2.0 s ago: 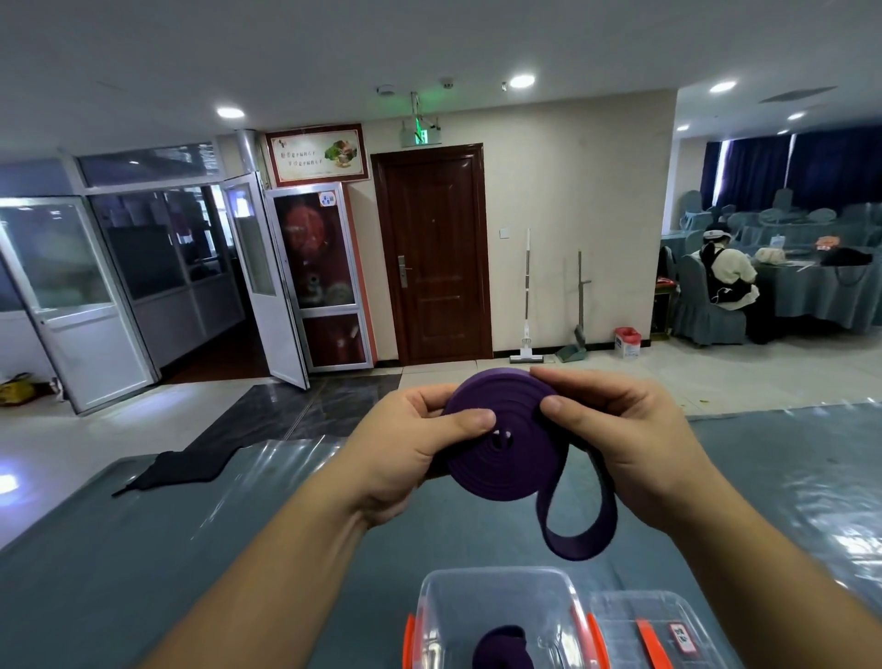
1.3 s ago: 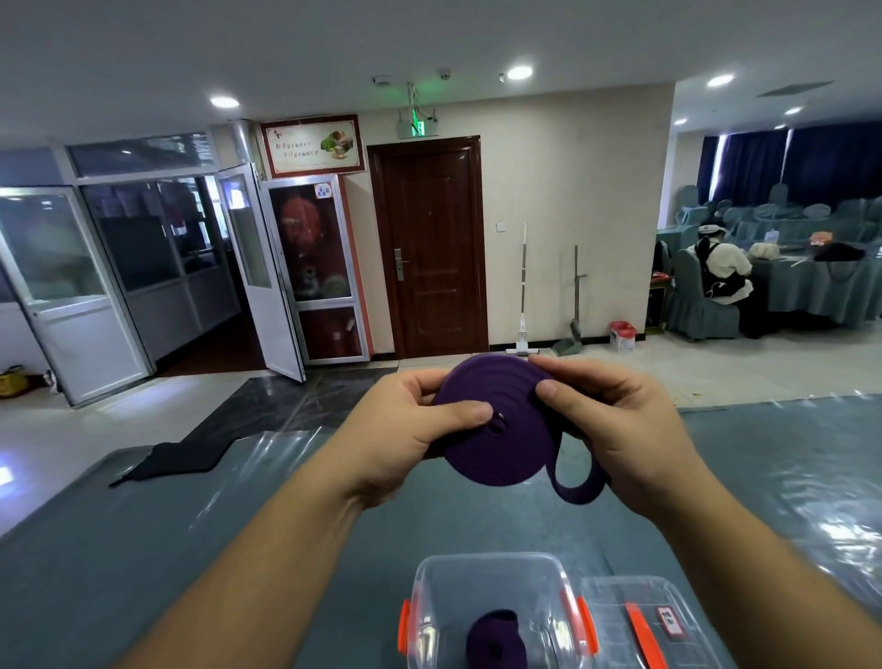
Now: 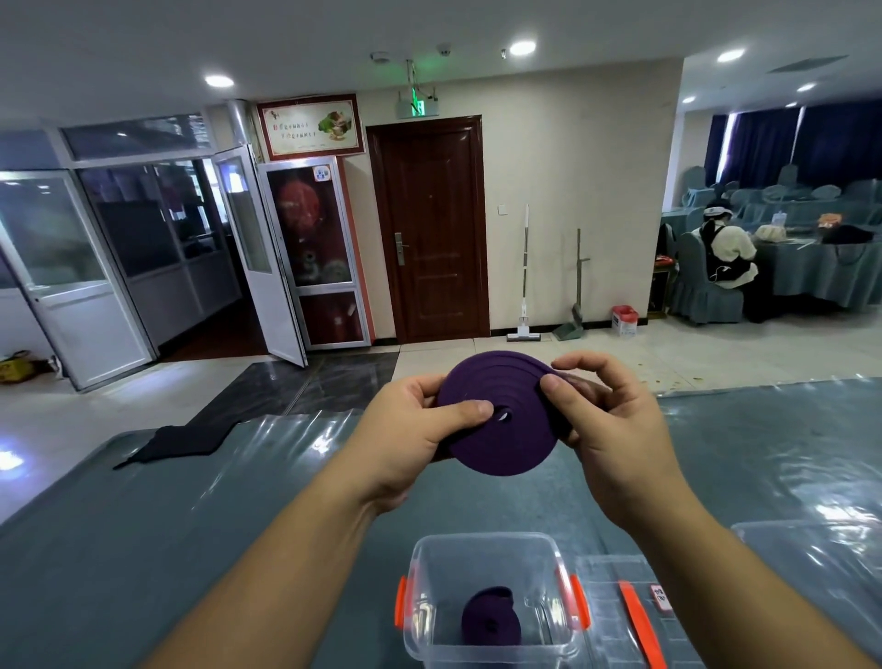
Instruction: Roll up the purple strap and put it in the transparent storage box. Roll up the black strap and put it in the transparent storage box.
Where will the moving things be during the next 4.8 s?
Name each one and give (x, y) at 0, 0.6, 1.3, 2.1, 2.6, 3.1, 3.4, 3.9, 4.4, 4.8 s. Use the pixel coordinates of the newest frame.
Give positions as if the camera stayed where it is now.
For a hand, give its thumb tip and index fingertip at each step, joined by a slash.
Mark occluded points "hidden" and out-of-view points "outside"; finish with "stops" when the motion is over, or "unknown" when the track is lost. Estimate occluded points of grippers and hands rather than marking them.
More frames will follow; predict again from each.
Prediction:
purple strap: (502, 414) (519, 472) (503, 576) (494, 619) (493, 619) (492, 610) stops
left hand: (490, 406)/(488, 383) (505, 469)/(505, 463) (467, 560)/(482, 571) (477, 613)/(466, 616) (473, 611)/(460, 616) (470, 608)/(466, 622) (481, 608)/(485, 609) (595, 604)/(597, 602) outside outside
right hand: (555, 382)/(548, 362) (560, 468)/(559, 444) (532, 567)/(528, 554) (509, 599)/(512, 601) (510, 596)/(518, 600) (512, 594)/(518, 609) (513, 584)/(522, 592) (640, 604)/(633, 599) outside outside

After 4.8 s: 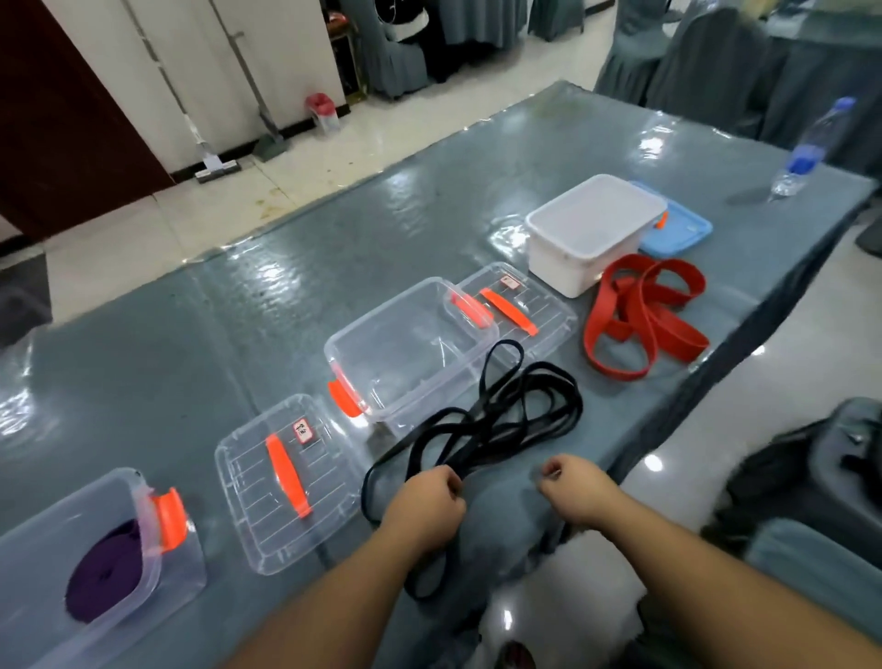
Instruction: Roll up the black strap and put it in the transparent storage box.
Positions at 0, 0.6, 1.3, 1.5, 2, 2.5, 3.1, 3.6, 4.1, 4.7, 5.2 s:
wide black strap: (496, 425) (497, 430) (486, 399) (482, 383) (472, 318) (445, 374) (406, 342) (462, 465) (501, 443) (475, 352) (468, 341)
thin black strap: (420, 462) (407, 462) (459, 483) (464, 473) (475, 467) (463, 478) (453, 481) (419, 485) (374, 534) (406, 516) (466, 453)
left hand: (456, 497)/(463, 490) (471, 450)/(473, 433) (442, 398)/(441, 391) (445, 324)/(453, 309) (382, 226)/(397, 213) (448, 362)/(450, 361) (324, 257)/(353, 248) (316, 391)/(344, 379) (337, 509)/(347, 522) (378, 482)/(371, 500) (496, 368)/(461, 326)
right hand: (542, 481)/(544, 485) (538, 406)/(531, 391) (525, 367)/(517, 362) (491, 379)/(460, 346) (423, 290)/(443, 313) (386, 324)/(418, 337) (457, 412)/(415, 408) (501, 461)/(494, 443) (450, 381)/(459, 384) (388, 169)/(394, 171) (402, 134)/(398, 156)

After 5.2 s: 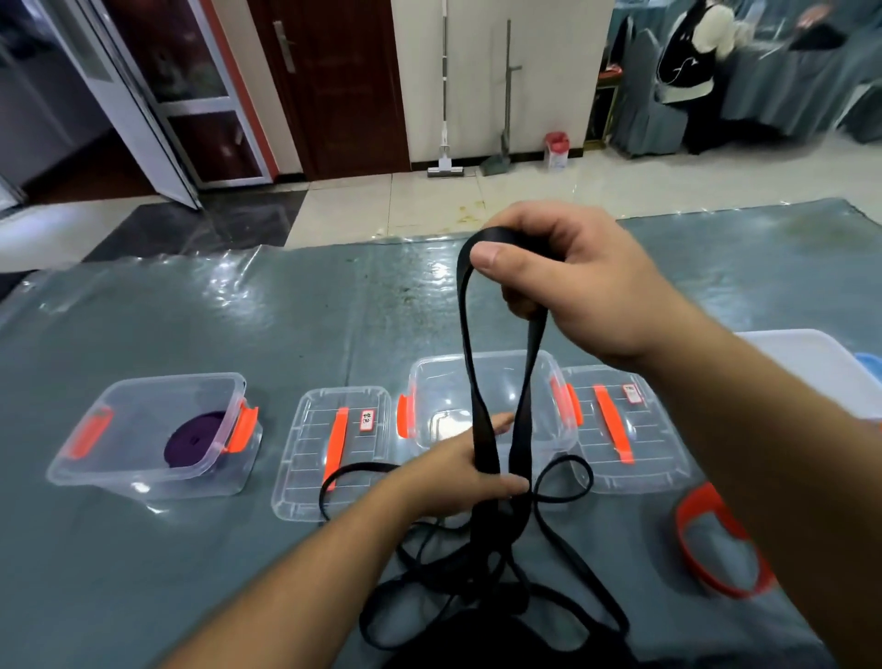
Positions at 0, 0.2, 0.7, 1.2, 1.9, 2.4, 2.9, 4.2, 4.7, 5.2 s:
wide black strap: (496, 448) (502, 414) (489, 426) (530, 432) (531, 409) (500, 373) (521, 380) (548, 434) (568, 444) (578, 457)
thin black strap: (413, 559) (429, 564) (519, 574) (496, 567) (508, 566) (490, 555) (488, 544) (454, 460) (464, 448) (477, 432)
left hand: (527, 486)/(523, 421) (522, 439)/(519, 452) (498, 318)/(508, 327) (455, 371)/(504, 426) (485, 395)/(495, 412) (470, 257)/(469, 262) (429, 403)/(454, 420) (446, 460)/(446, 462) unknown
right hand: (478, 253)/(476, 266) (540, 240)/(522, 255) (532, 481)/(493, 442) (505, 331)/(503, 368) (566, 225)/(543, 255) (512, 365)/(473, 366) (549, 351)/(530, 364) (573, 400)/(565, 412) (599, 428)/(598, 447) (566, 464)/(568, 471)

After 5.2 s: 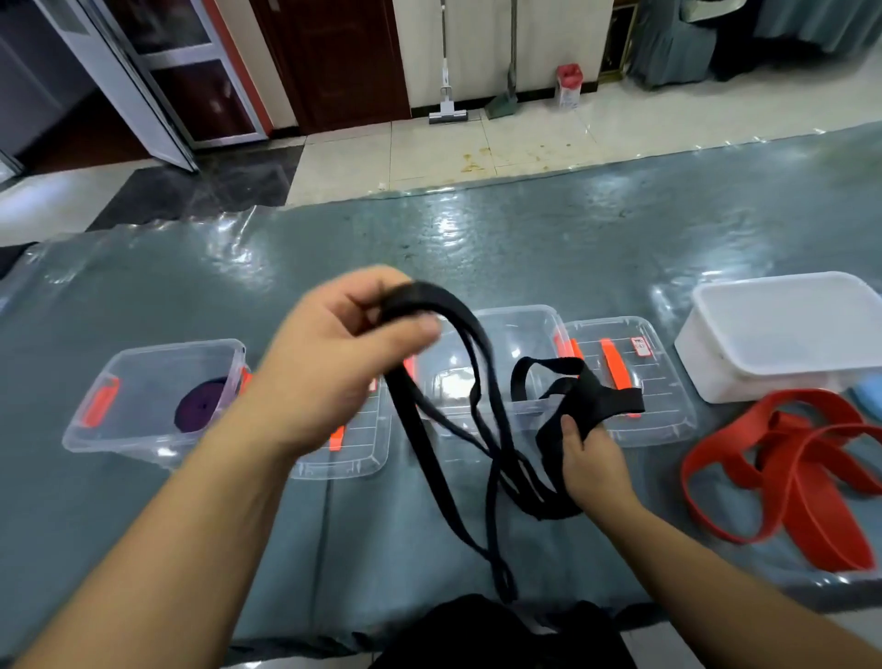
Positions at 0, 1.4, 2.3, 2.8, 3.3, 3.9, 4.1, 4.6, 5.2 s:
wide black strap: (579, 414) (521, 391) (502, 494) (519, 389) (526, 230) outside (577, 12) outside (525, 0)
thin black strap: (448, 400) (341, 349) stops
left hand: (436, 328)/(426, 316) (481, 417)/(448, 410) (407, 536)/(393, 540) (524, 295)/(536, 219) (517, 23)/outside outside outside outside outside
right hand: (567, 420)/(569, 427) (514, 379)/(493, 388) (566, 432)/(566, 402) (567, 306)/(544, 277) (555, 74)/(522, 48) outside outside outside outside

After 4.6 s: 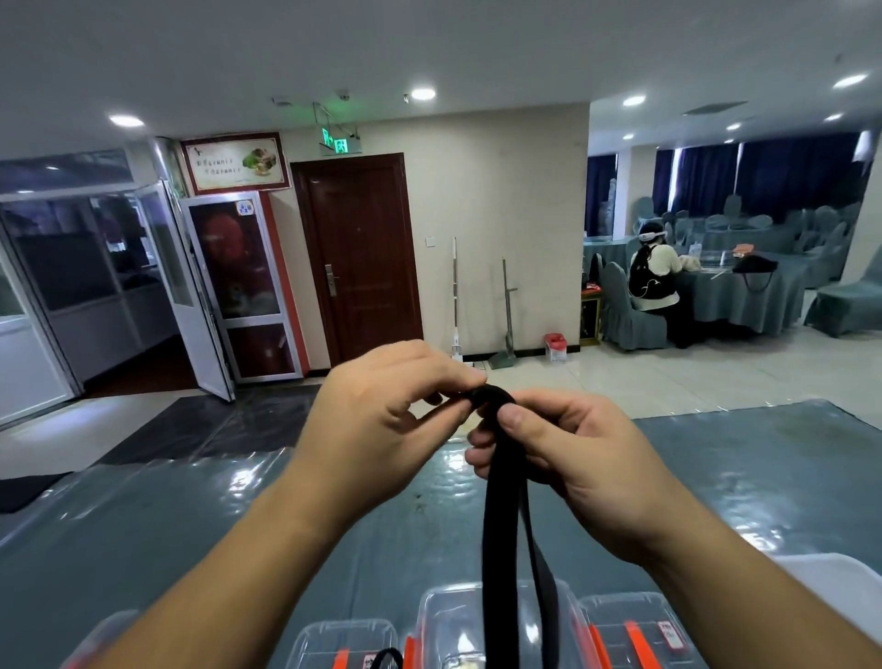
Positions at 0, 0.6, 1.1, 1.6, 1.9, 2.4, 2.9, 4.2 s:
wide black strap: (502, 455) (511, 448) (512, 433) (509, 419) (514, 424) (501, 419) (499, 433) (492, 387)
left hand: (465, 386)/(473, 372) (481, 421)/(507, 393) (497, 435)/(514, 402) (492, 418)/(492, 403) (502, 441)/(489, 417) (495, 429)/(480, 420) (496, 440)/(498, 409) (489, 391)/(498, 376)
right hand: (501, 407)/(472, 408) (498, 416)/(470, 408) (509, 427)/(487, 430) (506, 416)/(485, 402) (506, 438)/(489, 425) (511, 437)/(516, 408) (507, 437)/(501, 410) (504, 405)/(504, 361)

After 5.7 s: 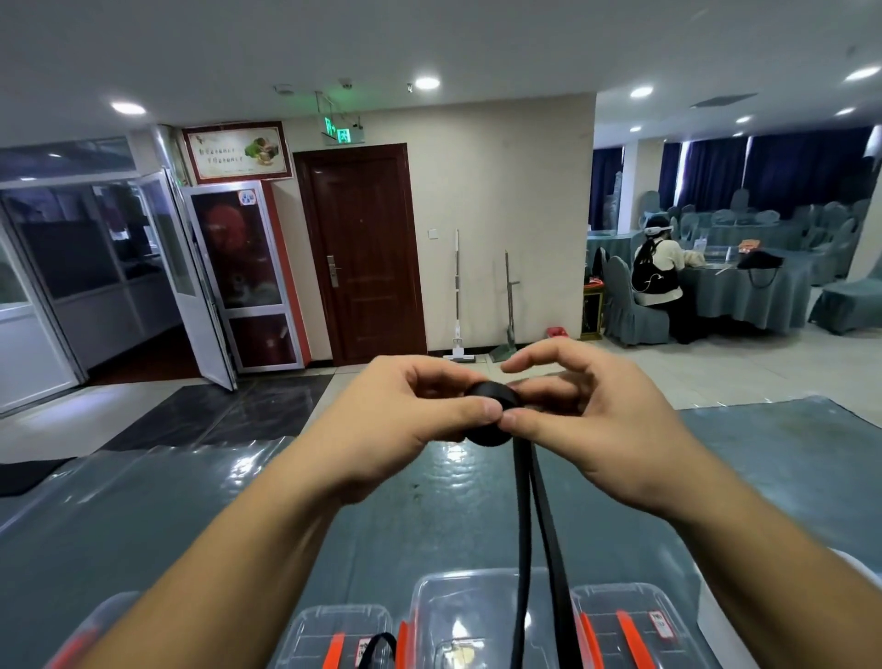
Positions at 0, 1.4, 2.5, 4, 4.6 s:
wide black strap: (492, 414) (488, 397) (484, 358) (500, 393) (498, 407)
left hand: (496, 405)/(501, 385) (487, 384)/(491, 373) (474, 363)/(480, 348) (476, 386)/(489, 377) (493, 409)/(492, 390)
right hand: (502, 418)/(500, 374) (500, 395)/(482, 357) (509, 367)/(508, 322) (518, 390)/(519, 345) (516, 400)/(502, 359)

